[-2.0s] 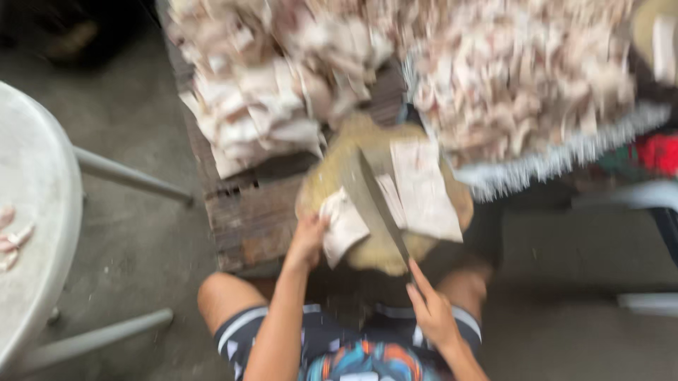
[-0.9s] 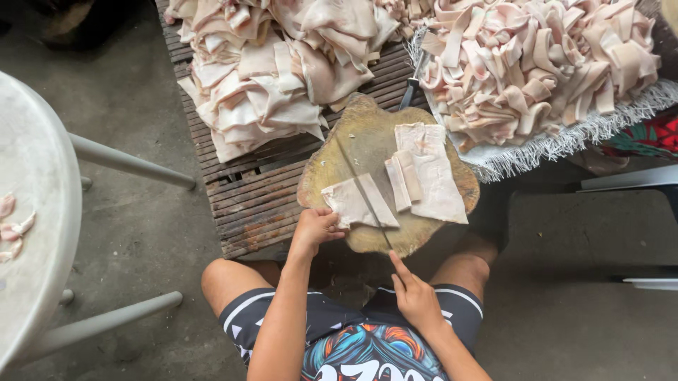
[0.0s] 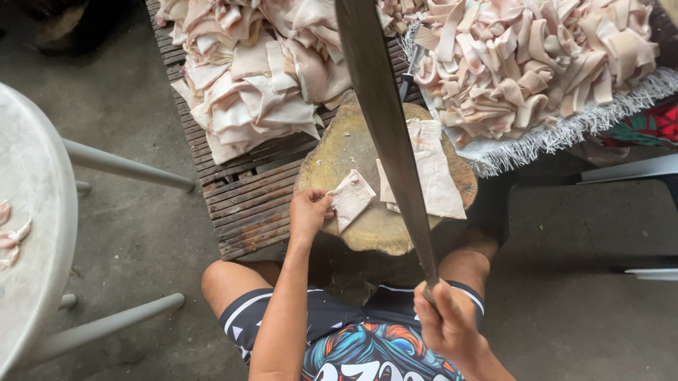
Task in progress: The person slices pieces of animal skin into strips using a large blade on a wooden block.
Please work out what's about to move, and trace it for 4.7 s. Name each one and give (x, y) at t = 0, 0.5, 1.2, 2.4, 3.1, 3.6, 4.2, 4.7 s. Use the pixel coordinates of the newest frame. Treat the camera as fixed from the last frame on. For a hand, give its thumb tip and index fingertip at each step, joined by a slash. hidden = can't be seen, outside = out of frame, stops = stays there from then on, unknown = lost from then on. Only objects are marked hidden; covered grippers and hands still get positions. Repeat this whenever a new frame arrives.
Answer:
large machete blade: (394, 148) (393, 167) (421, 171) (368, 203) (401, 192) (379, 204) (411, 173) (369, 194)
short piece of pale skin: (352, 198) (346, 201) (371, 186) hidden hidden hidden hidden hidden
long rectangular slab of skin: (434, 171) (434, 171) (434, 171) (264, 171) (310, 207) (281, 202) (344, 197) (345, 209)
left hand: (330, 194)/(329, 194) (327, 199)/(327, 199) (368, 183)/(365, 172) (256, 153)/(252, 138) (272, 221)/(270, 200) (278, 208)/(270, 199) (338, 194)/(330, 167) (325, 225)/(321, 220)
right hand: (415, 293)/(430, 273) (414, 277)/(421, 242) (429, 276)/(441, 241) (405, 274)/(408, 248) (435, 264)/(430, 230) (404, 274)/(407, 244) (423, 252)/(432, 222) (403, 261)/(402, 233)

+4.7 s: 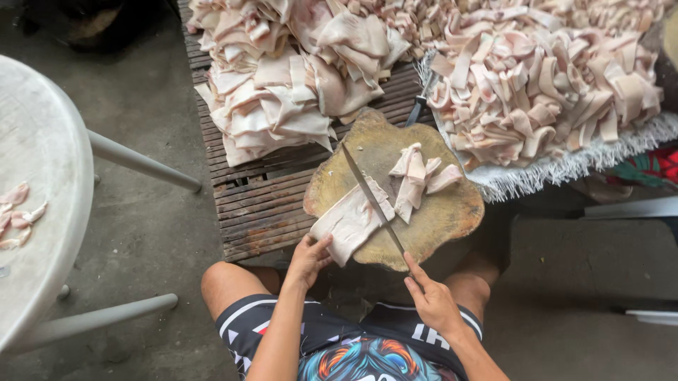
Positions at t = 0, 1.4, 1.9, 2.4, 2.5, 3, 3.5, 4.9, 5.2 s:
large machete blade: (376, 206) (376, 194) (442, 145) (393, 206) (397, 199) (385, 202) (360, 210) (365, 212) (392, 182)
long rectangular slab of skin: (352, 220) (339, 214) (354, 214) (354, 222) (362, 213) (348, 216) (353, 213) (353, 220) (350, 212)
left hand: (330, 235)/(325, 230) (326, 218)/(325, 208) (336, 215)/(339, 208) (340, 216)/(343, 207) (344, 210)/(348, 205) (338, 218)/(339, 223) (341, 227)/(342, 230) (333, 213)/(332, 214) (335, 213)/(336, 210)
right hand: (406, 275)/(406, 247) (403, 273)/(406, 246) (440, 310)/(462, 286) (410, 280)/(414, 253) (411, 274)/(417, 246) (404, 282)/(411, 251) (391, 288)/(391, 260) (392, 286)/(393, 257) (412, 287)/(419, 255)

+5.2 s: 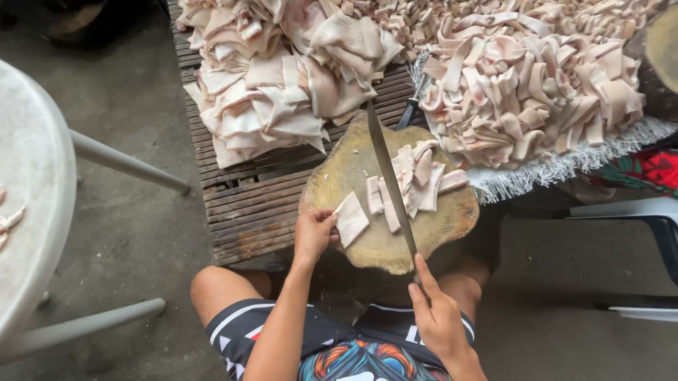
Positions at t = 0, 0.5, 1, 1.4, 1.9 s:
large machete blade: (393, 190) (409, 152) (364, 215) (374, 210) (461, 183)
long rectangular slab of skin: (350, 219) (347, 216) (337, 221) (360, 212) (379, 197)
bunch of cut skin strips: (415, 181) (415, 181) (415, 181) (415, 181) (445, 166)
left hand: (335, 220)/(336, 218) (338, 224)/(332, 225) (328, 219)/(319, 207) (327, 213)/(321, 206) (402, 195)/(358, 173)
right hand: (412, 295)/(419, 263) (427, 324)/(452, 297) (397, 295)/(399, 265) (400, 298)/(406, 271) (454, 280)/(471, 250)

